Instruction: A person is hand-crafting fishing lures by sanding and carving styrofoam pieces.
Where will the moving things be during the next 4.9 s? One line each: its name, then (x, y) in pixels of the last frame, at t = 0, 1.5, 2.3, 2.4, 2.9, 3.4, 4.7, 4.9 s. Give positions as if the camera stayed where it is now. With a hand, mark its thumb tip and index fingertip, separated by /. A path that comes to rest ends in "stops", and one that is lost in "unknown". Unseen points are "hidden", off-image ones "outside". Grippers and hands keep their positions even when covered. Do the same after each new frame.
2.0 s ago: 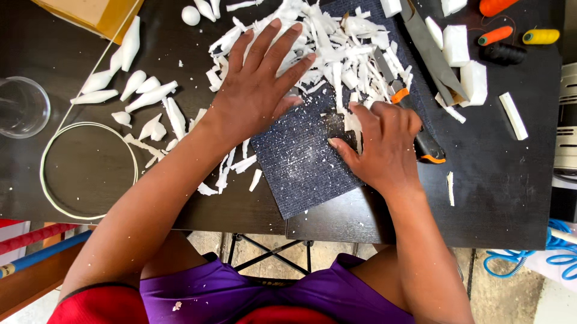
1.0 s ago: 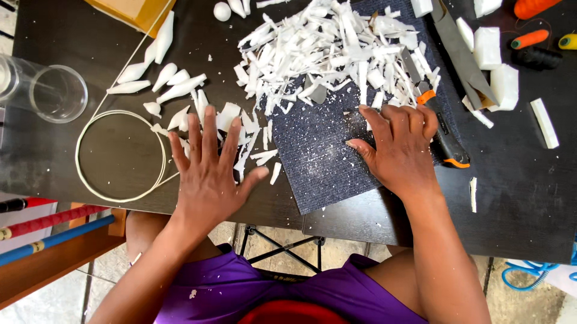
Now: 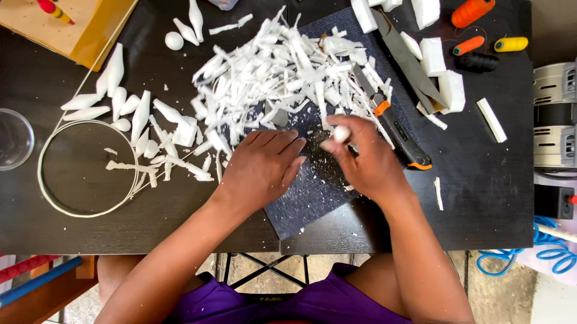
small rounded foam lure body: (342, 134) (320, 159) (327, 166) (324, 162) (320, 160) (316, 160) stops
left hand: (303, 159)/(304, 141) (313, 162)/(310, 159) (312, 170)/(315, 157) (307, 167)/(312, 149) (312, 166)/(315, 150) (310, 165)/(311, 150) (304, 169)/(313, 153) (306, 170)/(315, 154)
right hand: (332, 145)/(342, 122) (330, 167)/(329, 145) (318, 179)/(329, 156) (319, 173)/(329, 152) (317, 164)/(328, 151) (312, 168)/(330, 156) (327, 169)/(323, 161) (327, 169)/(316, 168)

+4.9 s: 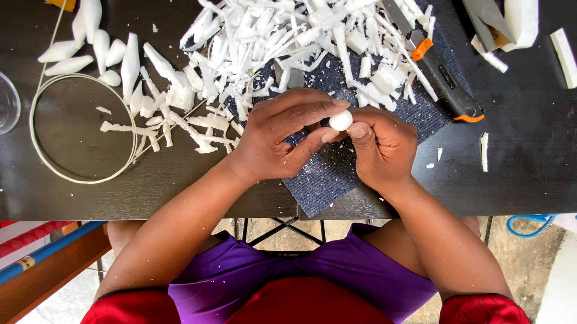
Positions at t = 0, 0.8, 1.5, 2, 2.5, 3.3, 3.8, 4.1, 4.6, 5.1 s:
small rounded foam lure body: (340, 120) (334, 118) (304, 85) (338, 110) (347, 99) (346, 101) (336, 108) (317, 114) (319, 112) (319, 121)
small gray sandpaper scrap: (291, 76) (291, 76) (291, 76) (291, 76) (299, 81) (313, 88) (314, 110) (306, 110) stops
left hand: (328, 129)/(341, 107) (335, 127)/(334, 106) (301, 94)/(297, 73) (300, 93)/(291, 64) (301, 79)/(298, 70) (306, 98)/(311, 87) (306, 119)/(311, 99) (304, 117)/(316, 89) stops
right hand: (354, 126)/(339, 125) (371, 109)/(358, 93) (389, 95)/(393, 74) (340, 113)/(339, 98) (353, 103)/(341, 92) (352, 105)/(345, 86) (338, 117)/(340, 94) (320, 121)/(322, 105) (320, 115)/(322, 109) (320, 122)/(323, 115)

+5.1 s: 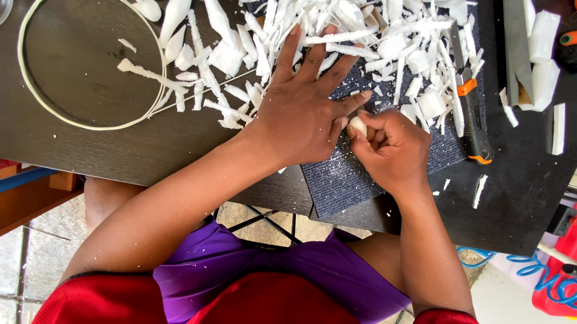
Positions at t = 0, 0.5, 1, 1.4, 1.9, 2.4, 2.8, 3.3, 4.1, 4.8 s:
small rounded foam lure body: (357, 127) (365, 120) (399, 112) (381, 112) (357, 88) outside outside outside stops
black and orange utility knife: (471, 104) (471, 104) (471, 104) (471, 104) (471, 104) (471, 104) (471, 104) (471, 104) (469, 98) (495, 115)
left hand: (352, 119)/(370, 93) (350, 120)/(370, 95) (352, 120)/(377, 93) (391, 139)/(407, 105) (368, 102)/(376, 77) outside outside (81, 126)/(118, 74) (267, 139)/(313, 130) (406, 17)/outside
right hand: (355, 128)/(362, 122) (363, 120)/(368, 111) (418, 117)/(397, 98) (381, 123)/(386, 96) (369, 124)/(367, 107) (362, 129)/(357, 116) (359, 133)/(351, 123) (357, 145)/(352, 135) (452, 123)/(488, 96) (482, 129)/(466, 124)

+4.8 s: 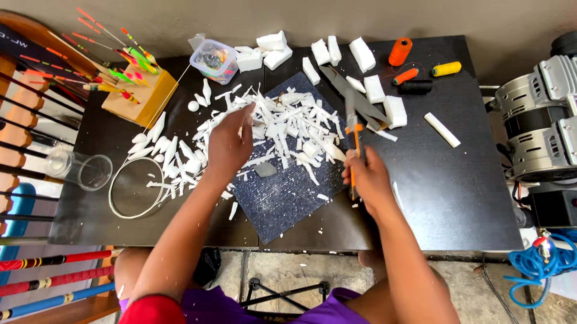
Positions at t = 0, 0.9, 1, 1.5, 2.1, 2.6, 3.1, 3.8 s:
black and orange utility knife: (355, 142) (327, 144) (327, 144) (330, 141) (332, 141) (326, 144) (326, 145) (318, 144)
angular white foam block: (271, 40) (280, 50) (281, 46) (288, 61) (262, 128) (275, 88) (287, 51) (287, 51)
rectangular white foam block: (374, 89) (374, 89) (374, 89) (374, 89) (374, 89) (374, 89) (378, 96) (291, 137)
left hand: (247, 121)/(253, 104) (284, 57)/(273, 46) (284, 52)/(272, 45) (289, 50)/(285, 43) (265, 128)/(257, 114) (315, 47)/(311, 24) (362, 98)/(377, 87) (286, 143)/(293, 128)
right hand: (351, 153)/(347, 154) (323, 159)/(325, 146) (323, 159)/(326, 145) (325, 154)/(330, 141) (326, 156)/(335, 135) (319, 162)/(332, 138) (322, 163)/(330, 138) (310, 163)/(321, 134)

